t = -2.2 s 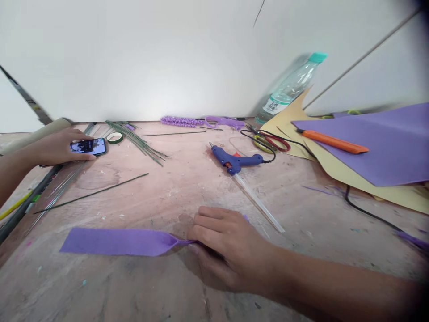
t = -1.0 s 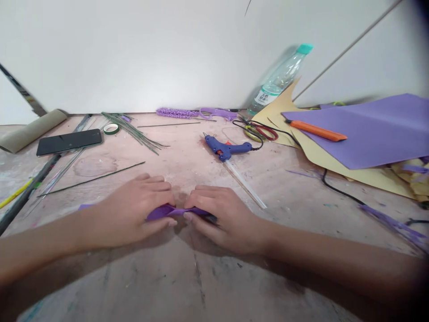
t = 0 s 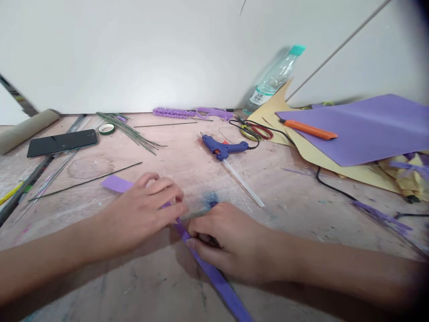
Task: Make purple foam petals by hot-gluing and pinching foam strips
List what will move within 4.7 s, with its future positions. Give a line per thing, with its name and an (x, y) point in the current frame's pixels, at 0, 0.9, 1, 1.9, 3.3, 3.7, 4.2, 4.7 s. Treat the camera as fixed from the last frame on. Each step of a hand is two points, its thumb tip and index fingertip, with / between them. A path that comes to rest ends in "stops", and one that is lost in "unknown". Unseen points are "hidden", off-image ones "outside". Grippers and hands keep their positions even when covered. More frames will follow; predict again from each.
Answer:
purple foam strip: (183, 233) (173, 220) (172, 220) (170, 223) (166, 241) stops
blue hot glue gun: (221, 148) (221, 149) (227, 149) (233, 224) (230, 246) stops
left hand: (173, 212)/(175, 217) (173, 238)/(180, 201) (173, 241)/(178, 197) (172, 245)/(168, 192) (169, 244)/(168, 231) stops
right hand: (192, 239)/(208, 249) (230, 154)/(223, 148) (234, 154)/(228, 146) (221, 229)/(219, 221) (215, 243)/(217, 232) (216, 243)/(218, 232) stops

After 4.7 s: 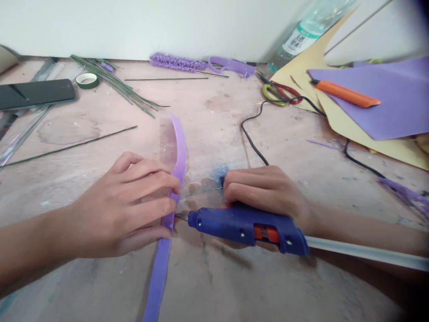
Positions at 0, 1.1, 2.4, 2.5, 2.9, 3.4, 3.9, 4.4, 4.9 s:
purple foam strip: (168, 221) (168, 219) (169, 216) (169, 216) (169, 216) (169, 215) (169, 214) stops
blue hot glue gun: (249, 228) (248, 221) (247, 212) (248, 212) (248, 210) (247, 204) (243, 198) (241, 125) (245, 124)
left hand: (173, 226)/(171, 211) (174, 227)/(175, 207) (175, 224)/(183, 196) (175, 225)/(184, 195) (175, 225)/(185, 195) (174, 228)/(185, 197) (175, 226)/(184, 196) (179, 234)/(178, 183) (160, 189)/(169, 177)
right hand: (235, 230)/(234, 212) (235, 224)/(235, 207) (234, 217)/(237, 201) (234, 216)/(237, 201) (231, 211)/(237, 199) (231, 203)/(238, 196) (232, 199)/(241, 197) (250, 130)/(246, 121) (167, 275)/(212, 252)

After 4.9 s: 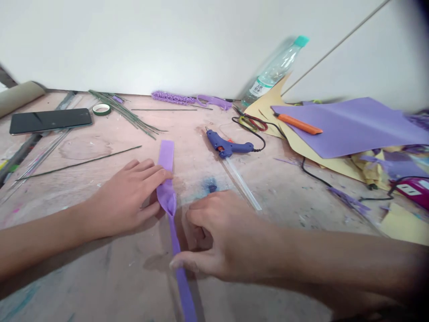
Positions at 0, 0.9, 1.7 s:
purple foam strip: (171, 215) (173, 200) (183, 186)
left hand: (162, 195)/(169, 186) (172, 202)/(168, 198) (124, 193)/(125, 186)
right hand: (169, 265)/(205, 246) (201, 205)/(180, 200) (197, 184)/(196, 189)

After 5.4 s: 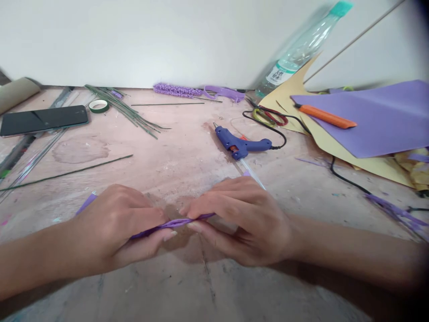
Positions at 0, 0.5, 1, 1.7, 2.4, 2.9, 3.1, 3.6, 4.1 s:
purple foam strip: (177, 223) (176, 228) (182, 225) (181, 228) (182, 232) (181, 235) (181, 239) (181, 235) (182, 223)
left hand: (179, 230)/(164, 241) (178, 230)/(171, 235) (179, 227)/(172, 240) (176, 230)/(176, 235) (178, 230)/(169, 239) (183, 235)/(162, 249) (183, 234)/(167, 246) (175, 231)/(169, 245) (173, 222)/(177, 224)
right hand: (193, 221)/(191, 220) (191, 224)/(192, 229) (196, 227)/(193, 222) (198, 224)/(197, 234) (197, 227)/(195, 238) (195, 229)/(193, 241) (198, 236)/(195, 243) (192, 229)/(193, 241) (193, 218)/(196, 226)

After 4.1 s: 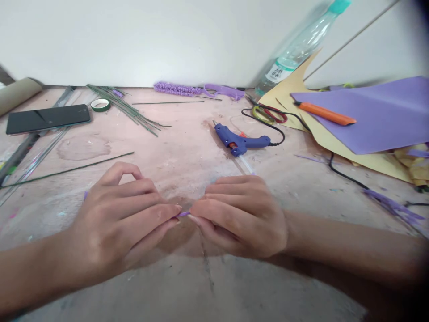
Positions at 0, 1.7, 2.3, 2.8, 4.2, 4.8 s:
purple foam strip: (183, 215) (181, 199) (177, 214) (169, 210) (167, 204) (161, 198)
right hand: (193, 210)/(196, 218) (194, 207)/(207, 225) (190, 232)/(182, 236) (193, 178)/(227, 201) (173, 253)/(165, 234) (236, 152)/(222, 150)

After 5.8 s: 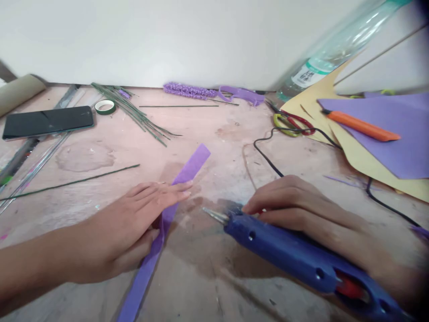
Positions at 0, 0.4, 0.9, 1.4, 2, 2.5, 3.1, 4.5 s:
purple foam strip: (163, 229) (163, 228) (162, 233) (161, 239) (161, 238) (161, 239) (161, 238) (162, 235)
blue hot glue gun: (305, 264) (251, 254) (242, 265) (238, 274) (239, 274) (237, 274) (237, 272) (238, 263)
left hand: (158, 232)/(203, 197) (163, 230)/(193, 195) (161, 241)/(184, 196) (162, 243)/(182, 194) (163, 242)/(183, 195) (163, 242)/(185, 192) stops
right hand: (279, 238)/(250, 229) (228, 234)/(220, 231) (231, 241)/(222, 241) (228, 245)/(219, 245) (219, 238)/(220, 247) (217, 239)/(224, 250) (219, 236)/(227, 249) (218, 236)/(230, 242)

